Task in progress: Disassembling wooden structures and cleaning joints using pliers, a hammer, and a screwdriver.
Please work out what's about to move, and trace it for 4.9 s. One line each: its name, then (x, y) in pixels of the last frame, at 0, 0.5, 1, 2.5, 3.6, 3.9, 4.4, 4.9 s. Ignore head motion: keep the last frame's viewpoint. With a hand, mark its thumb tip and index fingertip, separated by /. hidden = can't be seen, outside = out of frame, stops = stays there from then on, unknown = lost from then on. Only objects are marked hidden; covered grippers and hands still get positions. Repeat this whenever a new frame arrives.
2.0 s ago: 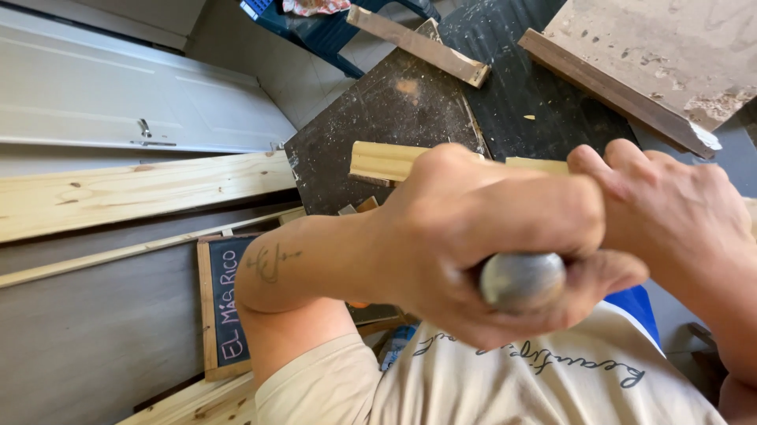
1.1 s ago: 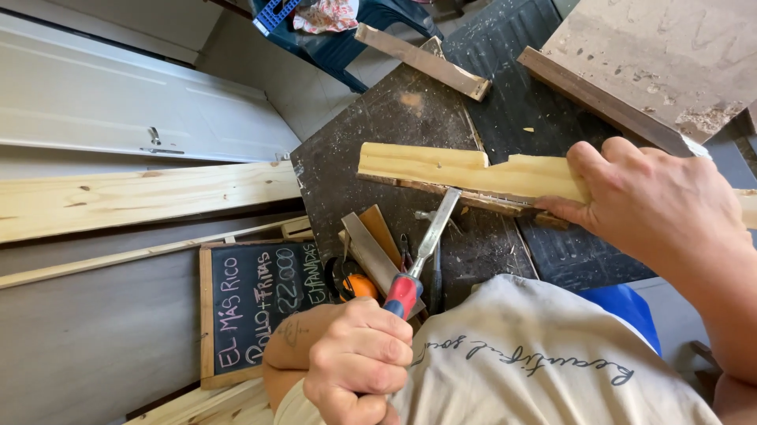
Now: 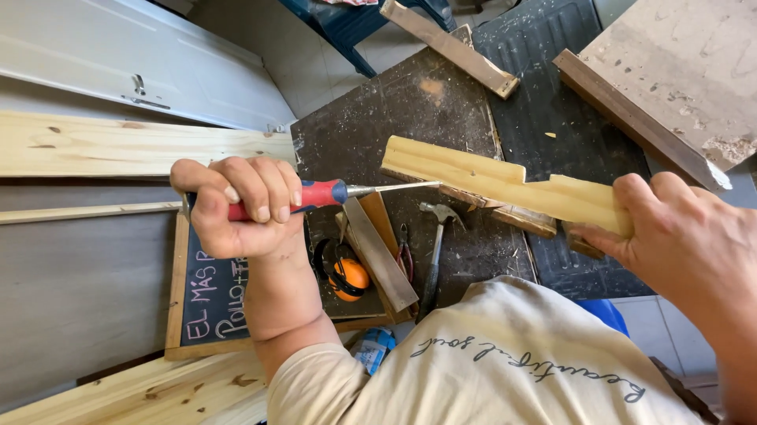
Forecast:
red and blue handled chisel: (317, 194) (314, 186) (332, 144) (394, 191) (275, 132) (339, 142) (332, 163) (379, 165)
wooden structure with notched pine board: (535, 201) (535, 199) (531, 198) (539, 178) (524, 227) (524, 227) (518, 222) (514, 218)
left hand: (216, 188)/(228, 200) (226, 184)/(221, 200) (402, 150)/(381, 163) (385, 307)/(361, 287) (171, 103)/(186, 113) (254, 165)/(252, 182) (396, 184)/(358, 183) (459, 185)/(418, 184)
right hand: (578, 235)/(636, 207) (583, 229)/(635, 205) (576, 228)/(635, 207) (579, 207)/(640, 186) (572, 274)/(626, 242) (570, 265)/(628, 249) (562, 259)/(620, 238) (555, 253)/(616, 238)

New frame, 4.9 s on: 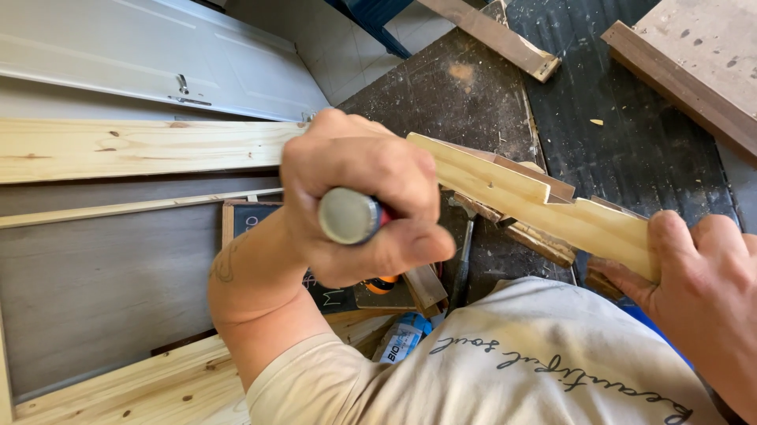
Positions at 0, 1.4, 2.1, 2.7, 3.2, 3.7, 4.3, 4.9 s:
red and blue handled chisel: (369, 215) (395, 281) (406, 266) (366, 136) (403, 308) (383, 282) (409, 304) (359, 213)
wooden structure with notched pine board: (551, 220) (557, 212) (559, 205) (546, 211) (544, 222) (538, 231) (553, 210) (544, 215)
left hand: (453, 241)/(414, 230) (474, 278)/(446, 271) (415, 415)/(383, 379) (442, 143)/(413, 141) (470, 338)/(440, 303) (376, 419)/(350, 389) (443, 406)/(414, 396) (300, 288)/(272, 267)
right hand: (597, 259)/(672, 245) (607, 246)/(682, 226) (606, 245)/(682, 221) (589, 249)/(670, 240) (589, 263)/(670, 258) (584, 274)/(663, 254) (598, 246)/(677, 230) (585, 253)/(666, 242)

